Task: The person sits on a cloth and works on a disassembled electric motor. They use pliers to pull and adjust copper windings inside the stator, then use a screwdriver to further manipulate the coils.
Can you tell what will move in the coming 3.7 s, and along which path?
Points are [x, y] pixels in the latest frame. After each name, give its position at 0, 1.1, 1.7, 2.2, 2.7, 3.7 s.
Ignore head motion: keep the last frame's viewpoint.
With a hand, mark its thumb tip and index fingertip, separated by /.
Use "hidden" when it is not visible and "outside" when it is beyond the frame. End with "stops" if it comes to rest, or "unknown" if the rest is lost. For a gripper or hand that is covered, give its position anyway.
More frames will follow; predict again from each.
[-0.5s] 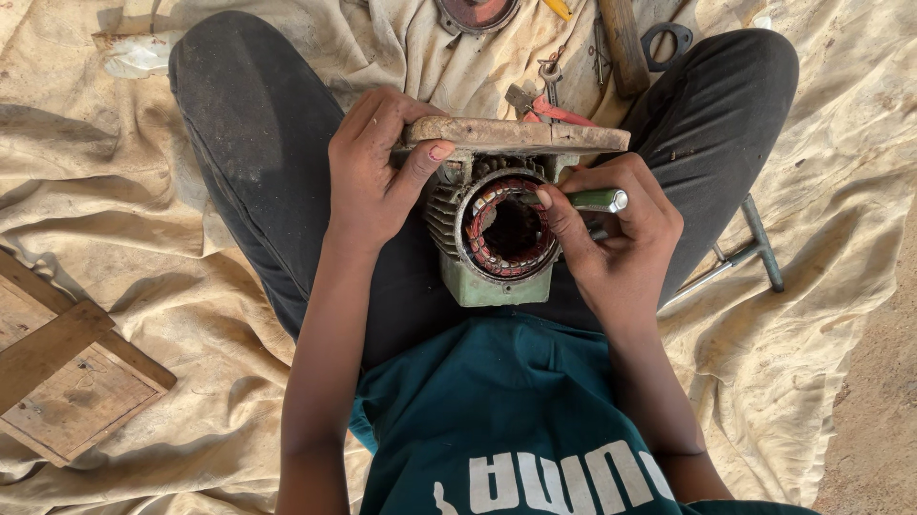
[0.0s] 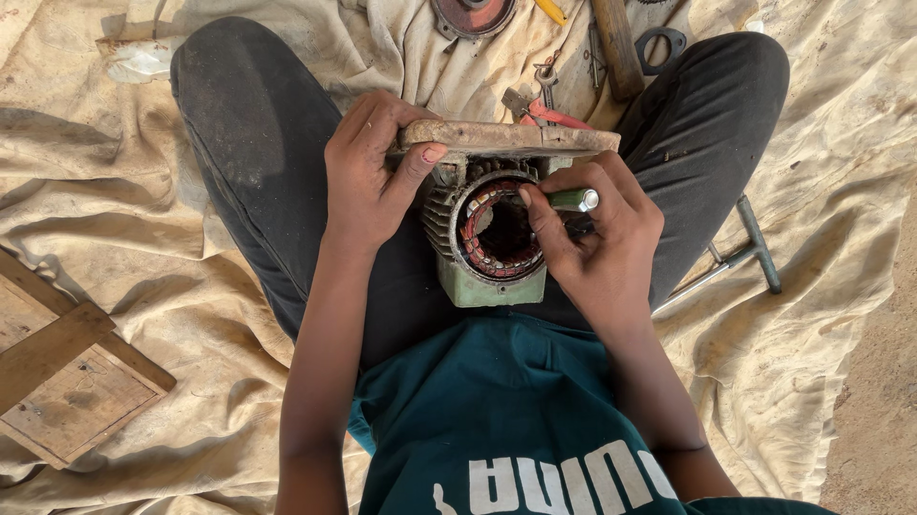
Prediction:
green-handled screwdriver: [560, 200] [550, 187] [543, 148] [608, 190] [723, 116] [606, 145]
left hand: [451, 147]/[431, 125] [556, 242]/[508, 131] [572, 159]/[530, 126] [542, 166]/[512, 134] [545, 162]/[516, 129] [534, 150]/[510, 134]
right hand: [527, 193]/[550, 191] [494, 205]/[542, 109] [501, 156]/[523, 103] [601, 198]/[582, 143] [708, 103]/[687, 112] [606, 115]/[592, 122]

